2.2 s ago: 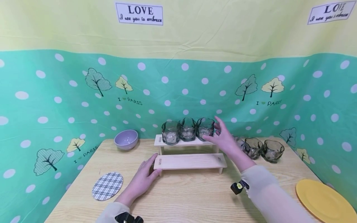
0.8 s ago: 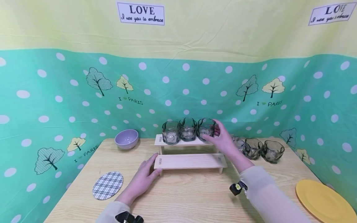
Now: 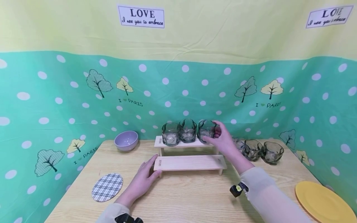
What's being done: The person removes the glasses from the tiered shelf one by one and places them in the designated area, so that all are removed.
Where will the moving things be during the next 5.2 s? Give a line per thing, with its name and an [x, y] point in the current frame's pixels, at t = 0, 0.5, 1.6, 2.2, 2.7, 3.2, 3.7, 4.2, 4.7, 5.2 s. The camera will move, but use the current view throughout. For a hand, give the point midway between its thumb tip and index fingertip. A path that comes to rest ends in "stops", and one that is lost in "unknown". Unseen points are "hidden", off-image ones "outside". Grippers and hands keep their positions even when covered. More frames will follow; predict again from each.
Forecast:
smoky gray glass tumbler: [208, 131] [211, 132] [231, 145] [238, 151] [240, 157] [239, 159] [240, 161] stops
right hand: [208, 128] [212, 129] [233, 144] [241, 152] [241, 158] [241, 161] [242, 163] [242, 163] [245, 159] [239, 145]

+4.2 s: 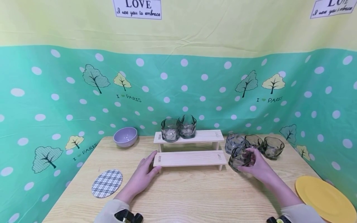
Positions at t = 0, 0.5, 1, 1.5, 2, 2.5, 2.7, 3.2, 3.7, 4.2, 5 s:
right hand: [242, 159] [245, 155] [239, 141] [219, 130] [203, 125] [195, 124] [193, 122] [187, 122] stops

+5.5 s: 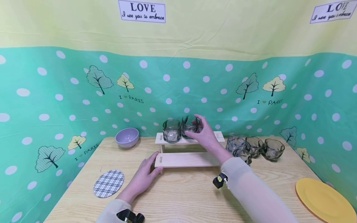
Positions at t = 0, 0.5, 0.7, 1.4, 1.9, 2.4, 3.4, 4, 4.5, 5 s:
smoky gray glass tumbler: [191, 128] [192, 127] [192, 126] [195, 127] [205, 127] [222, 130] [262, 144] [270, 152] [268, 160] [265, 161]
right hand: [188, 123] [189, 122] [189, 122] [192, 122] [204, 121] [223, 124] [262, 137] [272, 147] [269, 156] [266, 158]

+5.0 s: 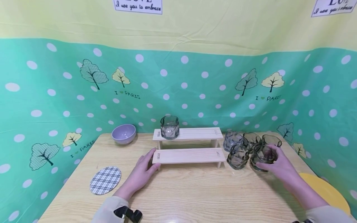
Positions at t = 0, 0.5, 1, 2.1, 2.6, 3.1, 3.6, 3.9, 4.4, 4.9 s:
right hand: [263, 155] [261, 155] [259, 154] [249, 137] [229, 129] [203, 125] [183, 125] [177, 123] [169, 124] [168, 124]

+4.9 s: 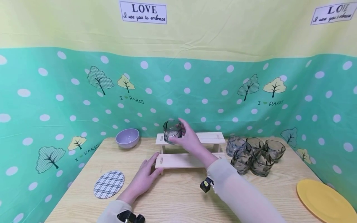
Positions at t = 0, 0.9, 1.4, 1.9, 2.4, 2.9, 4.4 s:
smoky gray glass tumbler: [173, 132] [175, 133] [180, 134] [194, 134] [213, 136] [236, 141] [290, 156]
right hand: [171, 128] [171, 130] [177, 131] [192, 131] [211, 132] [234, 135] [292, 154]

